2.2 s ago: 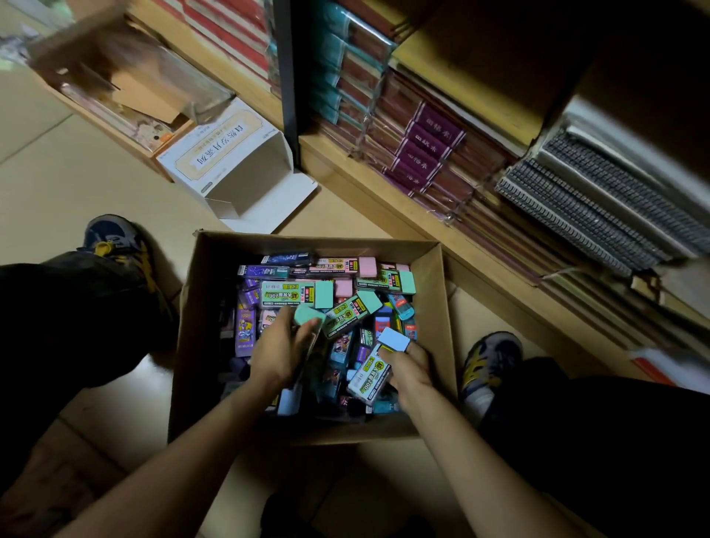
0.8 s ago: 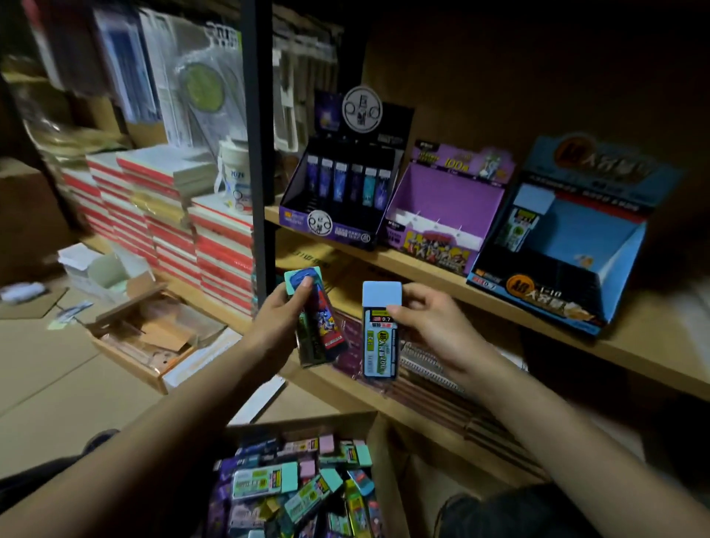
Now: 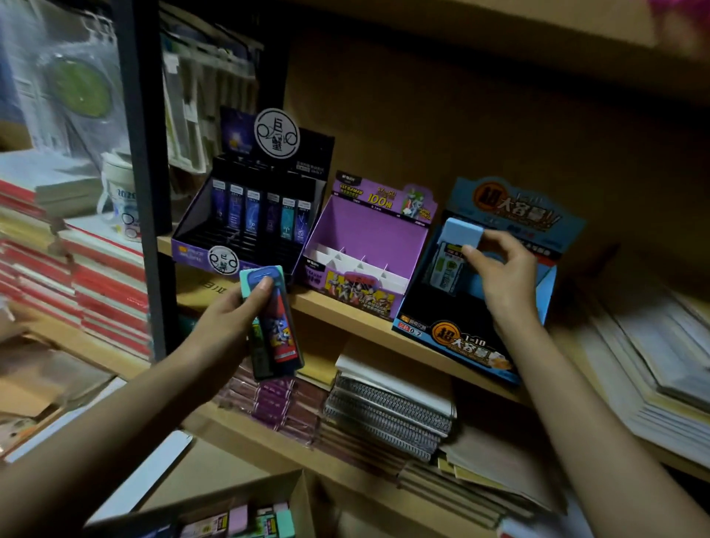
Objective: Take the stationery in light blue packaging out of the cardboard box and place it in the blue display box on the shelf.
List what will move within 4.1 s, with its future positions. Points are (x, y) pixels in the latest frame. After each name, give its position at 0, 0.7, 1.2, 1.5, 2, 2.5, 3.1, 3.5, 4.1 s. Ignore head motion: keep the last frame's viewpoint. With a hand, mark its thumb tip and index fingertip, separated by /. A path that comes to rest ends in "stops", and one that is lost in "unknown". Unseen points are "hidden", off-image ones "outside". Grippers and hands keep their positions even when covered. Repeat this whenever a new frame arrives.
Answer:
slim dark blue and red lead case: (277, 318) (285, 329) (288, 337) (269, 329) (355, 193) (336, 227) stops
wide lead case with mint cap: (256, 327) (265, 336) (263, 344) (238, 337) (226, 319) (216, 316) (281, 338) (469, 267) (490, 263)
left hand: (269, 282)/(282, 281) (280, 290)/(294, 288) (286, 294)/(302, 292) (259, 282)/(281, 283) (229, 271)/(250, 270) (217, 267)/(240, 273) (291, 293)/(295, 295) (414, 311)/(403, 295) (438, 333)/(436, 318)
right hand: (463, 245)/(471, 232) (455, 251)/(463, 266) (292, 316)/(304, 297) (271, 312)/(271, 295) (365, 192)/(368, 181) (338, 230)/(343, 232) (317, 284)/(307, 284) (511, 229)/(504, 231) (517, 239)/(512, 232)

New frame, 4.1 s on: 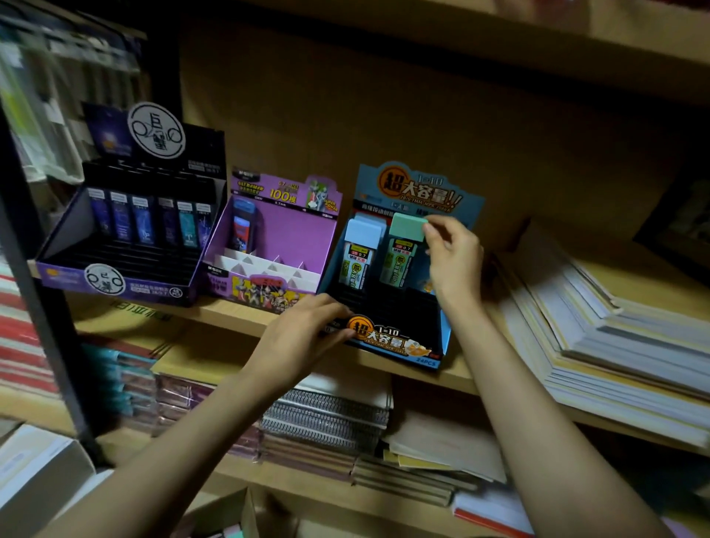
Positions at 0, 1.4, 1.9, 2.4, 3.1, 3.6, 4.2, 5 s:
left hand: (354, 329)/(353, 313) (352, 324)/(354, 298) outside outside outside outside outside outside
right hand: (426, 223)/(422, 216) (417, 235)/(419, 239) (300, 385)/(300, 380) outside outside outside outside outside

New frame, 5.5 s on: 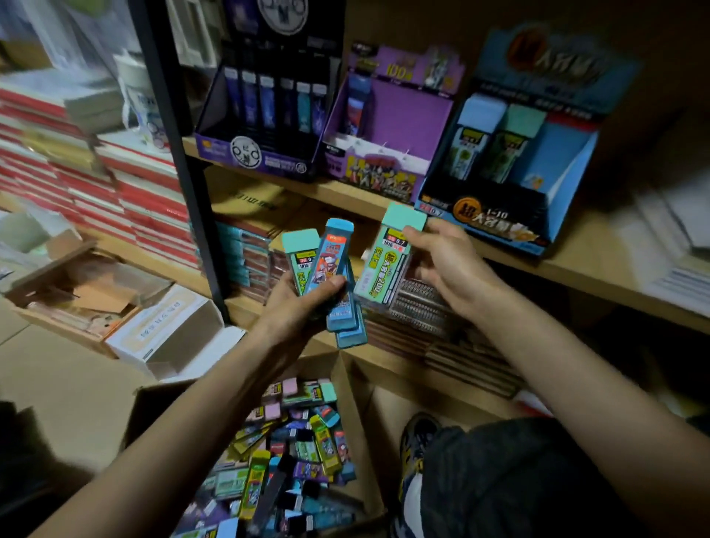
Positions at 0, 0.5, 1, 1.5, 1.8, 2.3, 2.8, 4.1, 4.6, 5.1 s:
wide lead case with mint cap: (389, 256) (557, 119) (518, 139) (508, 146) (512, 130) stops
wide lead case with mint cap: (303, 266) (373, 168) (382, 182) (378, 179) (368, 181) (337, 176) (275, 141) (285, 147) (264, 140) (266, 149)
slim cyan cartoon lead case: (332, 270) (400, 172) (406, 188) (402, 185) (390, 183) (367, 174) (423, 79) (366, 87) (366, 87) hidden
slim cyan cartoon lead case: (342, 302) (413, 214) (419, 227) (415, 224) (402, 221) (376, 211) (313, 160) (321, 168) (389, 80) (372, 118)
slim cyan cartoon lead case: (352, 324) (422, 243) (426, 257) (423, 256) (407, 253) (377, 245) (324, 210) (328, 220) (311, 184) (309, 191)
left hand: (341, 284)/(338, 271) (416, 201)/(410, 182) (421, 213)/(411, 193) (416, 210)/(405, 191) (409, 202)/(402, 188) (383, 221)/(373, 181) (320, 189)/(307, 152) (333, 193)/(323, 154) (311, 189)/(299, 152) (308, 196)/(297, 161)
right hand: (403, 230)/(395, 223) (576, 101)/(575, 89) (533, 121)/(529, 111) (520, 137)/(532, 134) (481, 121)/(489, 138) (359, 155)/(360, 150) (430, 57)/(436, 52) (323, 135)/(325, 132) (403, 54)/(411, 39) (374, 108)/(376, 90)

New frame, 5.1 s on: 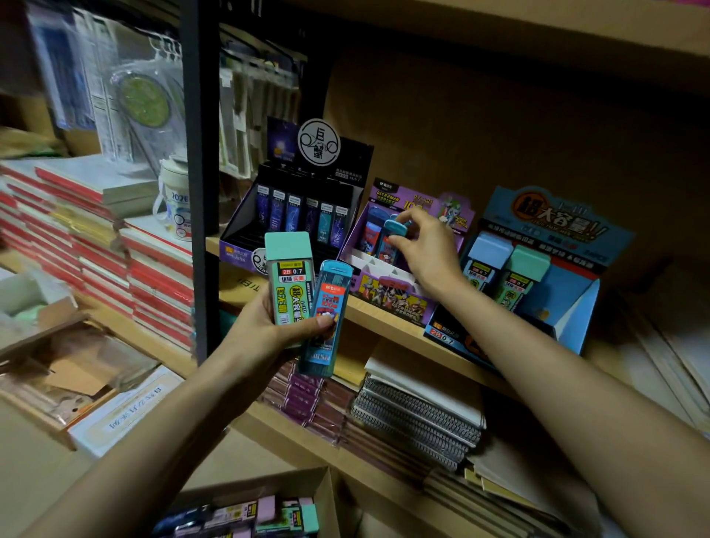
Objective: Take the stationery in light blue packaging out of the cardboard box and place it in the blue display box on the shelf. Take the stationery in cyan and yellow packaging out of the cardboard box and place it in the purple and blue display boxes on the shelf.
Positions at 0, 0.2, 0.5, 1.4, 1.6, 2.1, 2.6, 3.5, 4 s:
wide lead case with mint cap: (293, 283) (296, 282) (314, 280) (293, 298) (298, 303) (433, 291) (516, 281) stops
slim cyan cartoon lead case: (326, 318) (330, 317) (346, 307) (391, 238) stops
left hand: (326, 327)/(319, 287) (330, 324)/(323, 282) (348, 314)/(343, 278) (296, 287)/(309, 274) (304, 291)/(316, 279) (451, 301)/(451, 290) (448, 342)/(452, 318) (353, 424)/(359, 416) outside
right hand: (391, 234)/(395, 218) (397, 221)/(398, 213) (365, 276)/(365, 263) (396, 229)/(405, 217) (393, 229)/(410, 211) (472, 257)/(477, 250) (549, 262)/(554, 255) (456, 357)/(454, 338) outside

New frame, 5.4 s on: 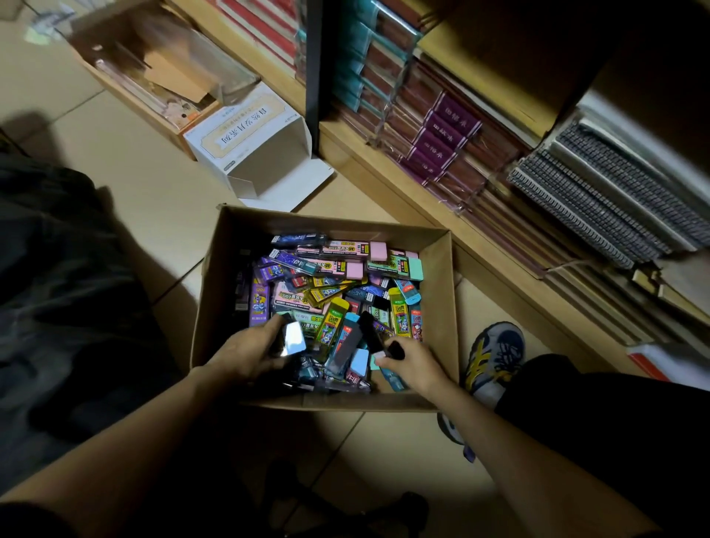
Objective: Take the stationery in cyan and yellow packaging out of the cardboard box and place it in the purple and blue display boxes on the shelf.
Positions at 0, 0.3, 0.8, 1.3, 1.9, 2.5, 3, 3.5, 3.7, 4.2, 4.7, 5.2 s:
slim dark green lead case with black cap: (377, 342) hidden hidden hidden (422, 309) (616, 220) outside outside outside outside outside outside
slim teal lead case with black cap: hidden hidden hidden hidden hidden (556, 125) outside outside outside outside outside outside
slim turquoise lead case with black cap: hidden (363, 332) (365, 340) (366, 330) (408, 264) (516, 176) outside outside outside outside outside outside
wide lead case with light blue cap: (277, 344) (297, 304) (313, 323) (310, 322) (393, 292) (508, 217) outside hidden outside hidden hidden hidden
slim navy lead case: hidden hidden (328, 290) (348, 269) (387, 228) (503, 104) outside outside outside outside outside outside
left hand: (289, 357)/(285, 320) (322, 299)/(304, 286) (338, 321)/(317, 301) (315, 291)/(319, 293) (423, 262)/(416, 253) (527, 188)/(498, 152) outside outside outside outside outside outside
right hand: (374, 359)/(382, 359) (356, 313)/(355, 309) (359, 322)/(360, 317) (362, 311)/(361, 308) (399, 250)/(394, 244) (588, 153)/(594, 136) outside unknown

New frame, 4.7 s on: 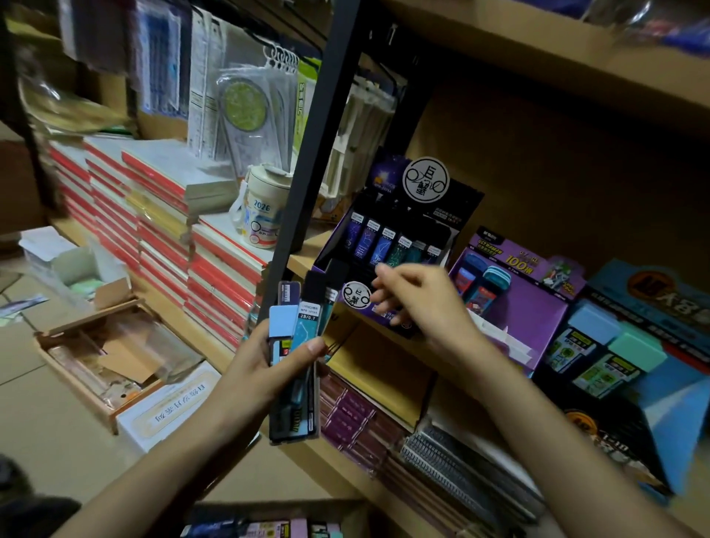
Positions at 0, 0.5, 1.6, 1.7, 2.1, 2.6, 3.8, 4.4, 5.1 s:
slim teal lead case with black cap: (327, 307) (359, 316) (411, 263) stops
slim turquoise lead case with black cap: (304, 338) (320, 347) (295, 330) (297, 332) (306, 336) (340, 357) (426, 269) stops
wide lead case with light blue cap: (287, 373) (307, 384) (283, 363) (285, 365) (288, 370) (315, 395) (305, 380) (319, 391) (534, 346)
slim navy lead case: (290, 294) (314, 306) (284, 285) (287, 286) (297, 292) (335, 321) (317, 305) (337, 317) (415, 369)
left hand: (315, 349)/(310, 316) (337, 358)/(333, 335) (307, 336)/(307, 314) (309, 338)/(310, 315) (317, 344)/(316, 319) (349, 364)/(346, 343) (320, 338)/(327, 325) (342, 351)/(348, 335) (430, 358)/(439, 356)
right hand: (379, 267)/(372, 288) (377, 302)/(370, 309) (425, 244)/(429, 239) (423, 246)/(426, 242) (428, 254)/(434, 251) (353, 322)/(355, 315) (436, 244)/(449, 231) (395, 313)/(388, 319) (573, 317)/(581, 321)

